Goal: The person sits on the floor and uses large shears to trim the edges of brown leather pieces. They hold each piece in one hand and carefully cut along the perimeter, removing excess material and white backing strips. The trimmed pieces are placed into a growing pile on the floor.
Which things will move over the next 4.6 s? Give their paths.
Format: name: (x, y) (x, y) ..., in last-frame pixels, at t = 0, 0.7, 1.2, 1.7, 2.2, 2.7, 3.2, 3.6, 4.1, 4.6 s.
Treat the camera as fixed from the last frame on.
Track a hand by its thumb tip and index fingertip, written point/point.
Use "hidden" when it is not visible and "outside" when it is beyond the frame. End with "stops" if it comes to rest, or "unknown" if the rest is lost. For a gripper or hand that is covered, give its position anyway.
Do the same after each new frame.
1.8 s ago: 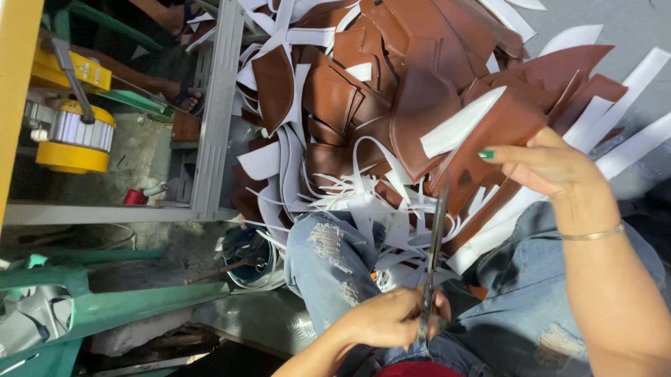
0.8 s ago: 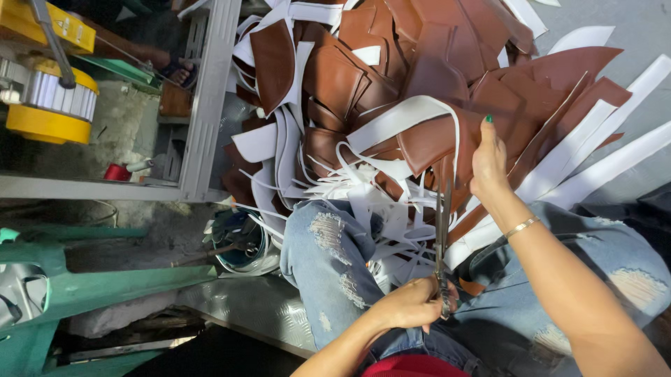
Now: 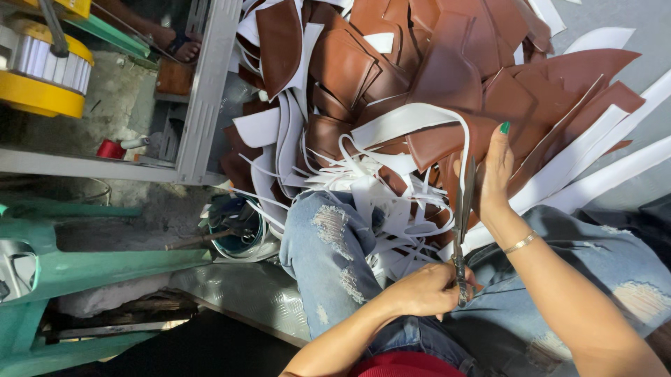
large metal shears: (459, 236) (460, 234) (431, 241) (438, 241) (442, 240) (443, 236) (445, 232) (445, 227) (436, 226) (433, 236)
long curved brown leather strip: (477, 134) (473, 136) (485, 113) (508, 115) (510, 117) (506, 118) (499, 118) (496, 121) (494, 134) (501, 116)
left hand: (465, 288)/(474, 290) (459, 296)/(460, 309) (417, 296)/(427, 291) (425, 291)/(435, 286) (433, 304)/(443, 302) (442, 301)/(446, 296) (446, 296)/(455, 293) (445, 290)/(451, 289) (425, 283)/(438, 286) (418, 285)/(403, 279)
right hand: (508, 127)/(479, 141) (495, 122)/(465, 138) (499, 109)/(496, 97) (519, 123)/(516, 118) (521, 126)/(515, 119) (515, 133)/(509, 127) (504, 135)/(499, 131) (501, 139)/(496, 132) (536, 106)/(477, 108) (518, 114)/(513, 92)

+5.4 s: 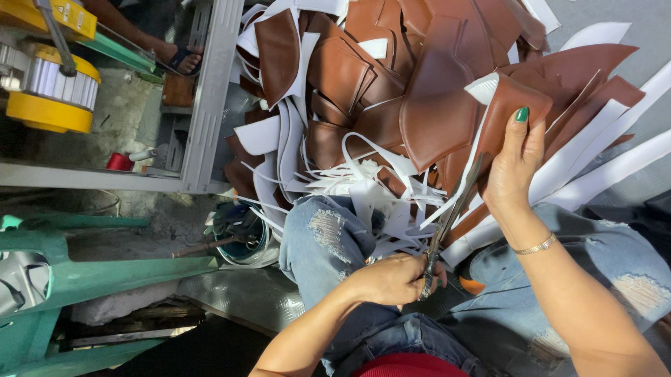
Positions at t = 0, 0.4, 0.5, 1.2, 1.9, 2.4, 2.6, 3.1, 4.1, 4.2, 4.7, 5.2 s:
large metal shears: (440, 228) (445, 223) (446, 223) (449, 222) (436, 230) (451, 225) (456, 228) (457, 224) (425, 222) (422, 223) (433, 231) (409, 171)
long curved brown leather strip: (507, 113) (505, 112) (505, 111) (502, 115) (487, 104) (514, 110) (516, 110) (511, 110) (509, 106) (525, 91) (516, 88) (490, 92)
left hand: (426, 284)/(440, 282) (440, 282)/(447, 277) (440, 284)/(446, 279) (443, 286)/(455, 287) (420, 279)/(435, 280) (442, 289)/(452, 287) (445, 293)/(457, 296) (452, 290)/(463, 289) (418, 274)/(425, 267) (418, 274)/(424, 263) (416, 281)/(424, 269) (441, 189)/(452, 205)
right hand: (522, 114)/(517, 97) (514, 123)/(507, 106) (514, 124)/(507, 106) (509, 127)/(501, 114) (502, 121)/(502, 105) (527, 121)/(526, 112) (531, 123)/(525, 116) (522, 134)/(522, 120) (503, 116)/(492, 96) (498, 121)/(493, 99) (512, 137)/(492, 127) (483, 161)/(469, 145)

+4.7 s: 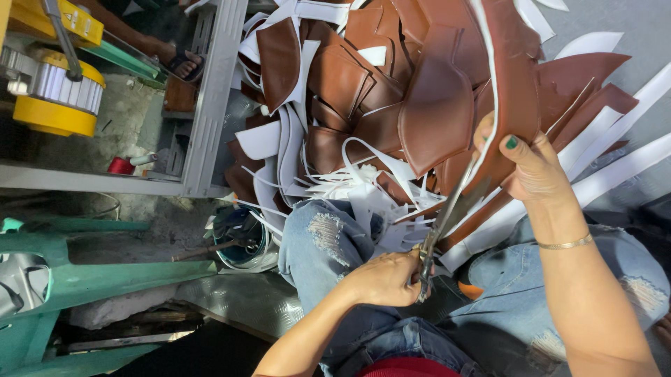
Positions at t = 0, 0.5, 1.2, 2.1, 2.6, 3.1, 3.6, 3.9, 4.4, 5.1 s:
large metal shears: (434, 235) (410, 175) (436, 227) (474, 229) (483, 228) (484, 227) (487, 227) (486, 227) (482, 225) (491, 224)
long curved brown leather strip: (514, 94) (489, 98) (533, 84) (578, 93) (587, 98) (586, 98) (581, 98) (573, 98) (546, 90) (551, 92)
left hand: (418, 284)/(425, 272) (441, 193)/(452, 208) (422, 277)/(424, 257) (462, 279)/(451, 264) (474, 276)/(461, 264) (474, 273)/(461, 262) (483, 274)/(467, 259) (474, 273)/(474, 261) (475, 274)/(460, 267) (489, 278)/(486, 266)
right hand: (510, 142)/(491, 132) (482, 165)/(469, 149) (526, 126)/(514, 118) (612, 95)/(558, 124) (607, 101)/(562, 116) (609, 101)/(563, 115) (605, 105)/(559, 121) (598, 108)/(552, 120) (576, 105)/(541, 131) (585, 105)/(537, 125)

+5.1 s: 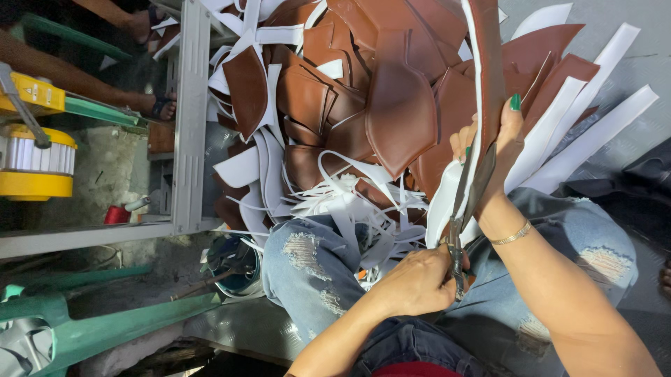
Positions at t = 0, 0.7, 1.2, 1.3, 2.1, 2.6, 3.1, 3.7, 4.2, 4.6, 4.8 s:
large metal shears: (456, 223) (458, 219) (461, 218) (461, 218) (460, 212) (453, 200) (445, 196) (444, 192) (424, 182) (410, 173) (396, 166)
long curved brown leather strip: (489, 89) (478, 93) (477, 92) (479, 92) (476, 96) (464, 101) (457, 107) (457, 106) (437, 116) (426, 123) (419, 131)
left hand: (459, 278)/(458, 265) (455, 275)/(466, 262) (457, 274)/(474, 265) (458, 274)/(474, 265) (469, 273)/(476, 266) (468, 271)/(477, 258) (454, 263)/(465, 247) (461, 257)/(468, 248) (445, 250)/(456, 235) (436, 243)/(448, 232) (427, 237)/(440, 223)
right hand: (521, 98)/(483, 122) (507, 106)/(488, 136) (508, 109)/(489, 142) (508, 109)/(477, 133) (497, 126)/(462, 130) (487, 129)/(469, 157) (481, 135)/(473, 164) (479, 133)/(467, 162) (460, 144)/(453, 170) (452, 146)/(448, 172) (449, 152)/(444, 173)

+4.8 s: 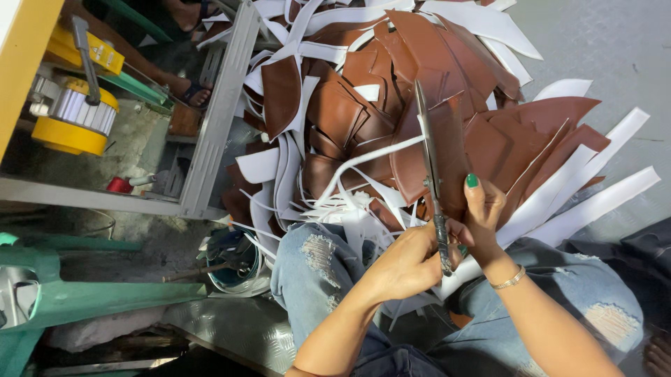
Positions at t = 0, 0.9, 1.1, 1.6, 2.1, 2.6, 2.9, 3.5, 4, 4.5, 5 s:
large metal shears: (433, 183) (388, 146) (397, 157) (372, 157) (336, 158) (330, 145) (346, 154) (420, 191) (446, 189) (437, 187) (439, 189)
long curved brown leather strip: (448, 157) (463, 149) (476, 126) hidden hidden hidden hidden (407, 143) stops
wide brown leather panel with curved tip: (281, 96) (281, 96) (281, 96) (281, 96) (283, 108) (442, 124) (454, 132) (501, 87) (527, 107) (526, 107) (501, 117)
left hand: (455, 254)/(467, 243) (421, 180)/(434, 186) (429, 200)/(446, 206) (370, 197)/(380, 189) (355, 203)/(364, 196) (364, 181)/(375, 182) (373, 187)/(379, 185) (418, 238)/(428, 227) (442, 250)/(447, 239) (429, 244)/(437, 234) (432, 248)/(443, 239)
right hand: (474, 181)/(463, 200) (516, 135)/(497, 135) (531, 91)/(521, 105) (314, 162)/(307, 152) (321, 116)/(320, 114) (518, 149)/(523, 140) (427, 153)/(417, 158) (491, 122)/(496, 104) (512, 147)/(527, 123) (509, 145)/(522, 118) (496, 155)/(506, 139)

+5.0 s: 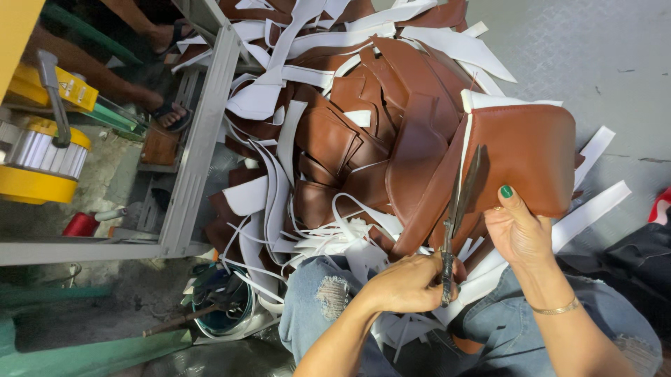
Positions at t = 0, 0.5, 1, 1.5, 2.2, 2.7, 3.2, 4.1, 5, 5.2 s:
large metal shears: (451, 227) (459, 230) (454, 225) (438, 218) (439, 215) (429, 205) (430, 204) (366, 192) (438, 334) (438, 314)
wide brown leather panel with curved tip: (518, 159) (522, 163) (520, 166) (493, 174) (493, 175) (485, 179) (479, 176) (476, 187) (582, 192) (569, 201)
left hand: (450, 292)/(457, 279) (456, 304)/(474, 298) (456, 299)/(468, 291) (446, 287)/(450, 271) (448, 282)/(454, 271) (443, 275)/(449, 262) (449, 276)/(458, 270) (416, 228)/(421, 226) outside outside
right hand: (505, 192)/(513, 175) (507, 194)/(516, 173) (503, 197)/(510, 172) (488, 205)/(492, 182) (488, 206)/(491, 180) (478, 212)/(479, 189) (479, 210)/(480, 194) (483, 227)/(474, 201) (584, 170)/(566, 143) (565, 173)/(552, 147)

